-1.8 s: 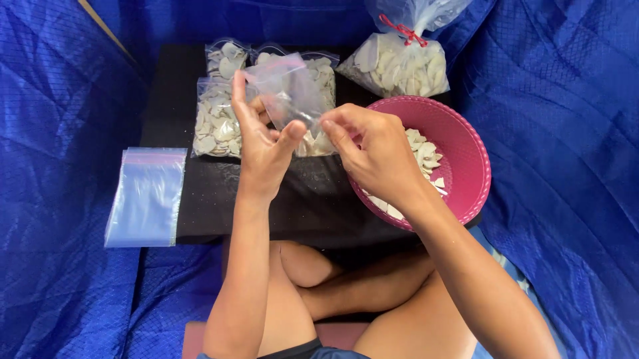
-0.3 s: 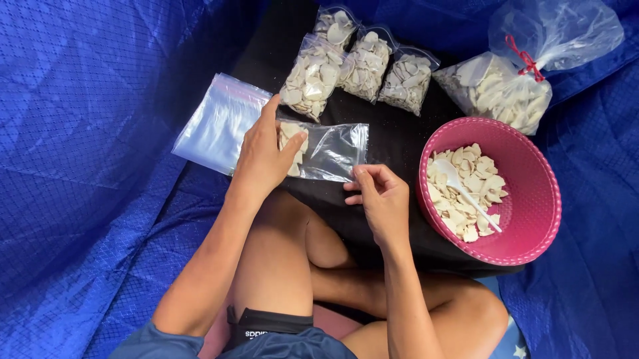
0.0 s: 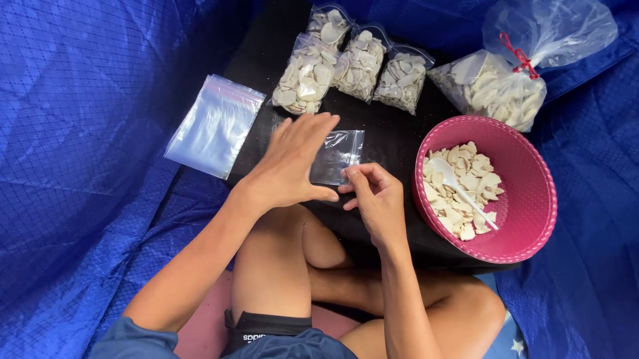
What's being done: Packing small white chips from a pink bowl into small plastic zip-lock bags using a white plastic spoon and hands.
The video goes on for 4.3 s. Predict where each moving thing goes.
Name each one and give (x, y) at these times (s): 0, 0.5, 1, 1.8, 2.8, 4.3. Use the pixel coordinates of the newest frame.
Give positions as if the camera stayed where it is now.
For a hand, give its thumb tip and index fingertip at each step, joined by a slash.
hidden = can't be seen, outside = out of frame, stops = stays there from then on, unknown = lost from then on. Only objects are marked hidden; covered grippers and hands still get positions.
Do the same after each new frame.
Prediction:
small clear zip-lock bag partly filled with chips: (327, 157) (392, 161) (402, 166) (405, 168) (398, 166) (328, 127)
white plastic spoon: (459, 189) (467, 194) (521, 192) (508, 216) (462, 204) (482, 204)
left hand: (333, 200)/(336, 118) (420, 190)/(425, 131) (425, 187)/(431, 134) (429, 184)/(430, 134) (423, 185)/(427, 131) (310, 119)/(337, 103)
right hand: (351, 169)/(345, 172) (493, 215)/(493, 216) (542, 207)/(535, 214) (540, 234)/(533, 259) (481, 218)/(468, 216) (430, 211)/(439, 173)

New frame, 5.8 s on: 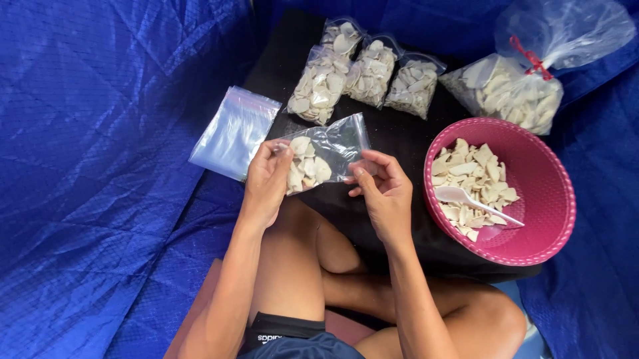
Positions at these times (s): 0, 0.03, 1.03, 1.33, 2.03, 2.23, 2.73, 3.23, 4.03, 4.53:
small clear zip-lock bag partly filled with chips: (321, 154) (321, 153) (331, 168) (334, 162) (359, 167) (363, 166) (367, 169) stops
white plastic spoon: (473, 203) (473, 203) (473, 203) (473, 203) (473, 203) (466, 213) (499, 194) (534, 178) (496, 176) (500, 182)
left hand: (293, 149)/(293, 142) (292, 151)/(291, 143) (302, 154)/(280, 129) (305, 164)/(299, 120) (381, 192)/(401, 131) (394, 179)/(408, 129) (398, 180)/(408, 133) stops
right hand: (358, 169)/(365, 151) (359, 168)/(369, 146) (365, 176)/(358, 182) (363, 176)/(355, 179) (453, 219)/(441, 201) (481, 228)/(481, 217) (518, 213)/(516, 211) (563, 197)/(544, 193) (521, 185)/(510, 190) (519, 199)/(505, 190)

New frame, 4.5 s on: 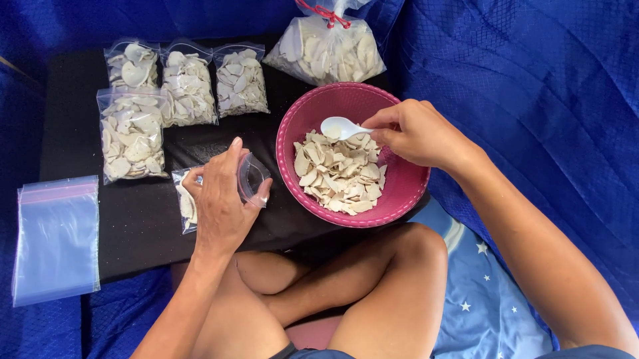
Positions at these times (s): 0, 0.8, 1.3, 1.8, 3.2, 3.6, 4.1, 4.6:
white plastic spoon: (357, 130) (340, 127) (326, 136) (300, 134) (347, 139) (331, 166) (338, 155) (276, 167)
left hand: (271, 176)/(240, 137) (269, 176)/(237, 137) (268, 176)/(224, 135) (262, 180)/(218, 138) (270, 175)/(226, 134) (270, 178)/(229, 137) (268, 176)/(228, 136) (269, 174)/(223, 134)
right hand: (378, 138)/(366, 134) (356, 133)/(344, 128) (347, 143)/(334, 136) (327, 146)/(313, 130) (368, 143)/(370, 153) (345, 174)/(336, 170) (353, 161)/(346, 156) (297, 170)/(298, 163)

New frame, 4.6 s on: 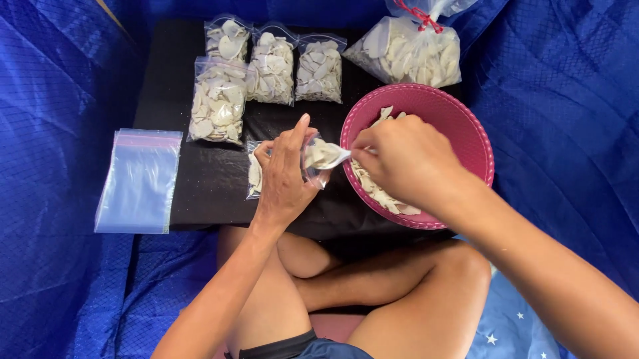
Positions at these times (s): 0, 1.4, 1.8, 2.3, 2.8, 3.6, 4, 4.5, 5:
small clear zip-lock bag partly filled with chips: (294, 165) (252, 126) (242, 139) (233, 136) (231, 140) (265, 145) (237, 161) (237, 176) (248, 189)
white plastic spoon: (342, 155) (377, 160) stops
left hand: (333, 161)/(306, 114) (260, 166)/(252, 137) (266, 170)/(244, 138) (262, 170)/(229, 130) (252, 161)/(248, 152) (232, 161)/(223, 146) (226, 182)/(223, 174) (218, 192)/(198, 155) (223, 192)/(219, 160)
right hand: (364, 161)/(364, 155) (269, 153)/(273, 131) (275, 161)/(274, 144) (272, 157)/(271, 140) (254, 179)/(261, 145) (272, 163)/(275, 153) (283, 164)/(279, 146) (293, 161)/(267, 174) (264, 199)/(264, 187)

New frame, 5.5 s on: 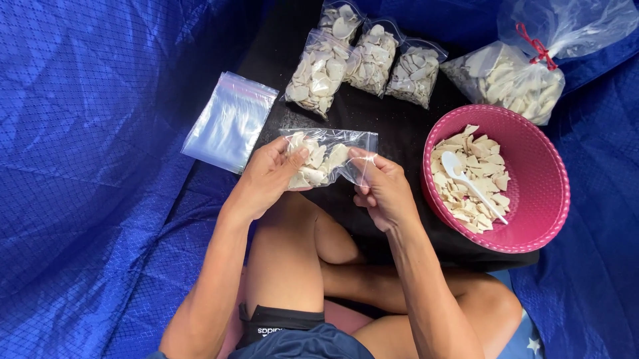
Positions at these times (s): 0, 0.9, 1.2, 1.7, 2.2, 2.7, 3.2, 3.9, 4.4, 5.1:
small clear zip-lock bag partly filled with chips: (327, 160) (330, 168) (339, 157) (364, 164) (392, 163) stops
white plastic spoon: (461, 168) (461, 168) (461, 168) (461, 168) (479, 188) (504, 201) (477, 196) (481, 179) (501, 153) (471, 181)
left hand: (306, 148)/(313, 146) (308, 146)/(306, 133) (311, 143)/(290, 113) (378, 203)/(397, 126) (409, 186)/(429, 128) (411, 179)/(417, 130) stops
right hand: (352, 155)/(348, 150) (346, 168)/(346, 157) (359, 168)/(359, 147) (412, 173)/(401, 155) (485, 205)/(484, 200) (531, 218)/(523, 222) (482, 208)/(470, 222) (492, 192)/(484, 195) (516, 164)/(506, 166) (483, 193)/(476, 187)

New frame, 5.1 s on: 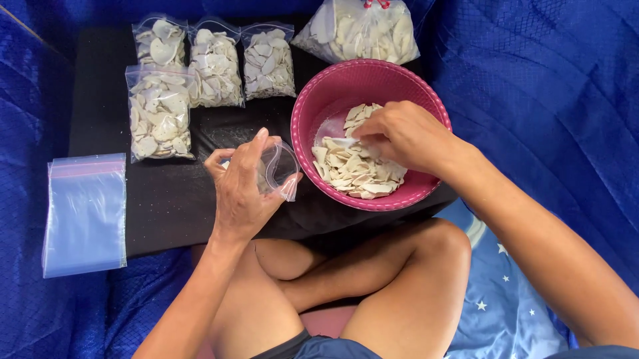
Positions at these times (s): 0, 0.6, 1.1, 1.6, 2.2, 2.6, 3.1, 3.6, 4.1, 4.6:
small clear zip-lock bag partly filled with chips: (265, 171) (264, 172) (261, 169) (262, 168) (265, 169) (264, 169) (264, 169) (267, 166) (224, 159) (180, 184)
white plastic spoon: (351, 142) (367, 141) (288, 150) (427, 137) (390, 125) (364, 148) (368, 139) (305, 153) (374, 141) (370, 152)
left hand: (299, 172)/(265, 129) (299, 172)/(262, 128) (298, 171)/(259, 126) (296, 171)/(256, 125) (301, 174)/(260, 124) (301, 173)/(260, 125) (300, 174)/(259, 125) (302, 169)/(259, 122) (236, 158)/(229, 139) (139, 167)/(177, 143)
right hand: (372, 143)/(364, 141) (388, 143)/(377, 142) (315, 149)/(324, 150) (449, 125)/(466, 133) (413, 125)/(411, 129) (376, 150)/(375, 153) (386, 144)/(374, 142) (328, 155)/(329, 155) (391, 128)/(394, 107) (212, 198)/(203, 178)

